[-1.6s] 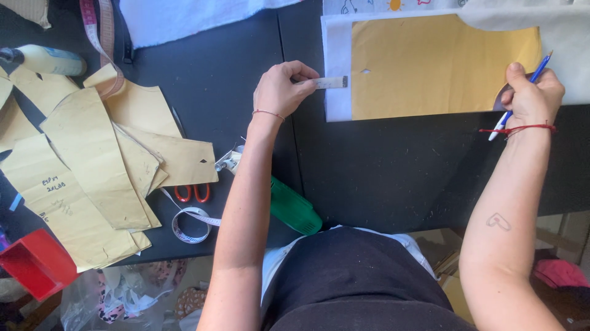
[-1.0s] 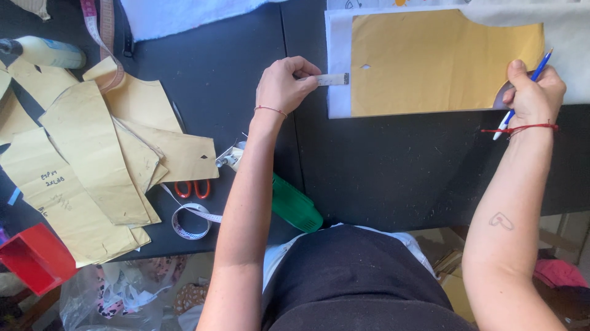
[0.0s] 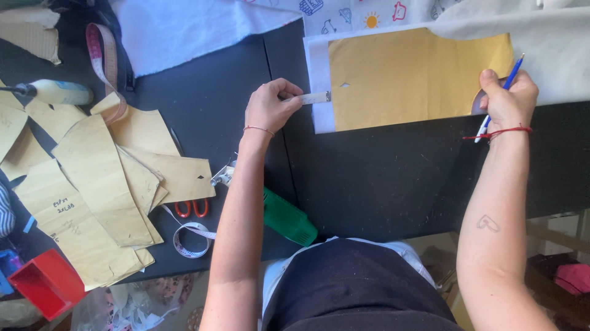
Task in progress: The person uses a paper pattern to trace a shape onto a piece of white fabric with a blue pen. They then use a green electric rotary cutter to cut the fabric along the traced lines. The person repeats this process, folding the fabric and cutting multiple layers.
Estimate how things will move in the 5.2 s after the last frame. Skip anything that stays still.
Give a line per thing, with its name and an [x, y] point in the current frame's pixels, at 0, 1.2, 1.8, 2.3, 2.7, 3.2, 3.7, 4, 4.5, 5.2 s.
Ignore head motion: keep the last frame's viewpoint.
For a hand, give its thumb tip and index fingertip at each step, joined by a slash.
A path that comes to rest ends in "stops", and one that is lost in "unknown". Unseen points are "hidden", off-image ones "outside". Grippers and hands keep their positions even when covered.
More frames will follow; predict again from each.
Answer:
yellow-brown paper pattern: [415, 78] [410, 78] [411, 79] [411, 77] [411, 79] [388, 81] [391, 77] stops
blue pen with white cap: [502, 95] [497, 96] [498, 96] [497, 91] [528, 88] [530, 52] [521, 71] outside [535, 110] [565, 63]
white and pink measuring tape: [226, 175] [221, 186] [220, 186] [255, 173] stops
left hand: [296, 100]/[301, 98] [298, 103]/[301, 101] [297, 102]/[302, 101] [392, 107]/[396, 77] [401, 110]/[413, 83] [459, 79]/[484, 67] [459, 85]/[491, 65] [439, 91]/[500, 69] [459, 104]/[503, 71] [456, 109]/[503, 68]
right hand: [484, 71]/[496, 77] [480, 71]/[493, 83] [480, 73]/[491, 80] [482, 71]/[490, 78] [504, 68]/[519, 71] [533, 65]/[533, 51] [529, 82]/[517, 77] outside [512, 102]/[513, 99] [536, 66]/[526, 71]

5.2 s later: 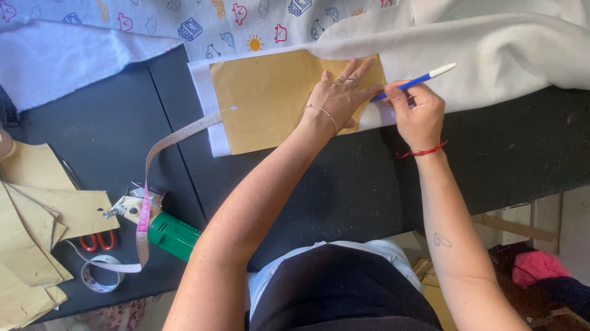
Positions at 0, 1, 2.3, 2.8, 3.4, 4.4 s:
pale paper pattern with writing: [20, 302] [20, 302] [20, 302] [20, 302] outside [178, 123]
blue pen with white cap: [415, 82] [414, 49] [337, 91] [272, 137] [213, 166] [349, 137]
left hand: [350, 124]/[382, 84] [323, 119]/[313, 70] [258, 128]/[233, 98] [42, 272]/[29, 268] outside [245, 136]/[248, 149]
right hand: [389, 86]/[388, 89] [392, 46]/[388, 46] [308, 91]/[307, 87] [252, 141]/[257, 140] [184, 176]/[191, 170] [328, 123]/[322, 114]

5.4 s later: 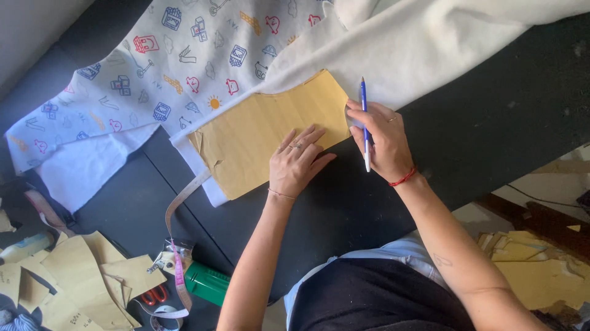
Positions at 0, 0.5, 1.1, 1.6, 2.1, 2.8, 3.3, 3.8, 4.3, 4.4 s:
yellow-brown paper pattern: hidden hidden hidden [250, 144] [359, 203] outside [538, 287] [538, 287] hidden hidden
pale paper pattern with writing: [267, 133] [266, 137] [267, 140] [249, 148] [316, 262] outside hidden hidden hidden hidden
blue pen with white cap: [365, 124] [388, 127] [373, 161] [413, 158] [417, 154] stops
green electric rotary cutter: [198, 278] [198, 278] [198, 278] [198, 278] [198, 278] [198, 278] [198, 278] [198, 278] [214, 277] [213, 268]
left hand: [334, 155]/[320, 152] [345, 146]/[343, 104] [346, 147]/[345, 104] [293, 152]/[288, 133] [305, 327]/[295, 287] outside outside outside outside outside
right hand: [350, 124]/[345, 112] [370, 124]/[373, 100] [353, 149]/[354, 141] [406, 162]/[421, 151] [425, 297]/[431, 285] outside outside outside/[456, 320] [220, 324]/[212, 301] [216, 313]/[206, 289]

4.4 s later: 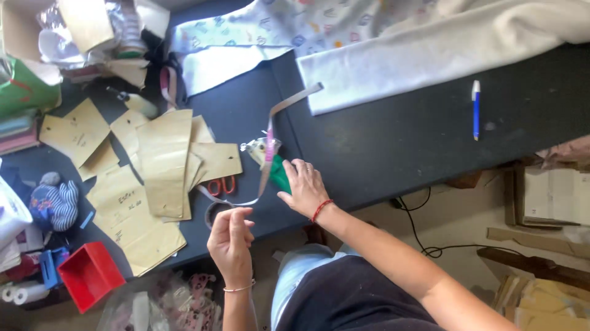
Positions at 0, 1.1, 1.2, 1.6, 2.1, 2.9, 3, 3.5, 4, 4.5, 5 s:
white and pink measuring tape: [269, 147] [181, 115] [204, 142] stops
green electric rotary cutter: [277, 171] [391, 158] [432, 151] [464, 121] [457, 94] [457, 72] [466, 76] [463, 55] [468, 39] [465, 19] [439, 24]
left hand: [236, 213]/[252, 214] [234, 132]/[207, 93] [286, 109]/[289, 75] [416, 88]/[423, 72] [415, 78]/[421, 69] [413, 79]/[418, 71] [414, 76]/[418, 70] [410, 74]/[418, 67] [411, 67]/[412, 65] [409, 65]/[408, 70] [348, 63]/[349, 51]
right hand: [279, 196]/[285, 161] [390, 159]/[391, 137] [429, 147]/[428, 134] [445, 112]/[463, 106] [430, 74]/[449, 82] [437, 49]/[448, 61] [447, 56]/[457, 62] [445, 42]/[451, 45] [453, 35]/[452, 33] [475, 22]/[454, 17] [446, 27]/[440, 21]

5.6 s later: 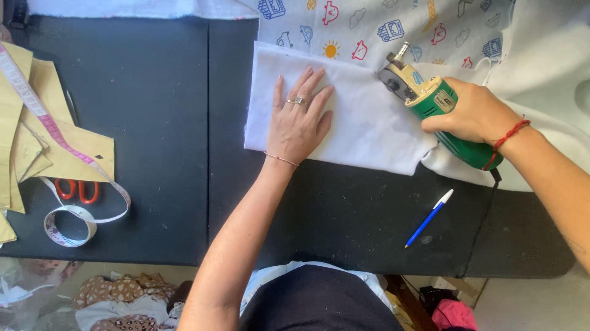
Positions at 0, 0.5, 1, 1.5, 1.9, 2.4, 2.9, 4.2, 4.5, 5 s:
green electric rotary cutter: [441, 107] [450, 77] [406, 62] [352, 53] [303, 40] [389, 135] [479, 253] [469, 268] stops
folded white fabric piece with printed inside: [339, 115] [339, 115] [339, 115] [339, 115] [339, 115] [339, 110] [299, 151] [301, 151] [299, 155] [304, 161]
left hand: [325, 107]/[330, 91] [319, 105]/[329, 89] [319, 100]/[329, 95] [318, 103]/[328, 93] [316, 98]/[325, 91] [274, 107]/[260, 81] [234, 172]/[212, 152] [206, 141]/[191, 131] [208, 143]/[191, 129] [221, 161]/[210, 159]
right hand: [428, 128]/[436, 110] [449, 106]/[437, 72] [417, 91]/[408, 65] [364, 81]/[361, 53] [318, 70]/[318, 35] [375, 154]/[398, 106] [445, 246]/[490, 260] [391, 121]/[394, 118] [396, 131]/[396, 137] [414, 187]/[421, 190]

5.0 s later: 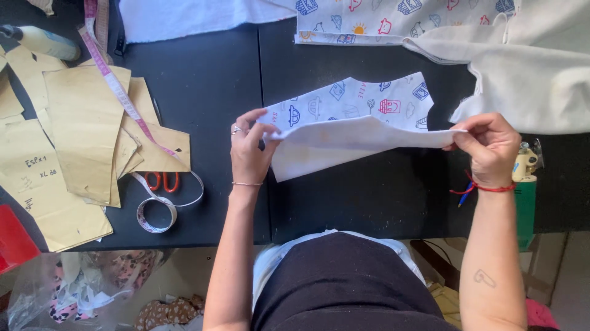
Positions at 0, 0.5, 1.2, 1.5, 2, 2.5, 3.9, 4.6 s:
green electric rotary cutter: [525, 193] [525, 193] [525, 193] [525, 193] [525, 193] [528, 191] [418, 242] [409, 214]
folded white fabric piece with printed inside: [350, 127] [361, 77] [349, 182] [351, 190] [344, 171] [339, 170] [345, 165] [345, 165]
folded printed fabric piece: hidden [375, 46] [340, 89] stops
left hand: [281, 135]/[274, 132] [252, 90]/[242, 90] [297, 251]/[290, 245] [300, 247]/[290, 238] [282, 158]/[271, 151] [375, 189]/[380, 187] [393, 197]/[407, 152] [385, 185]/[405, 150]
right hand: [454, 128]/[462, 130] [478, 75]/[501, 74] [470, 181]/[475, 181] [443, 197]/[445, 196] [423, 150]/[428, 145] [495, 192]/[544, 181] [398, 236]/[419, 230] [402, 194]/[411, 210]

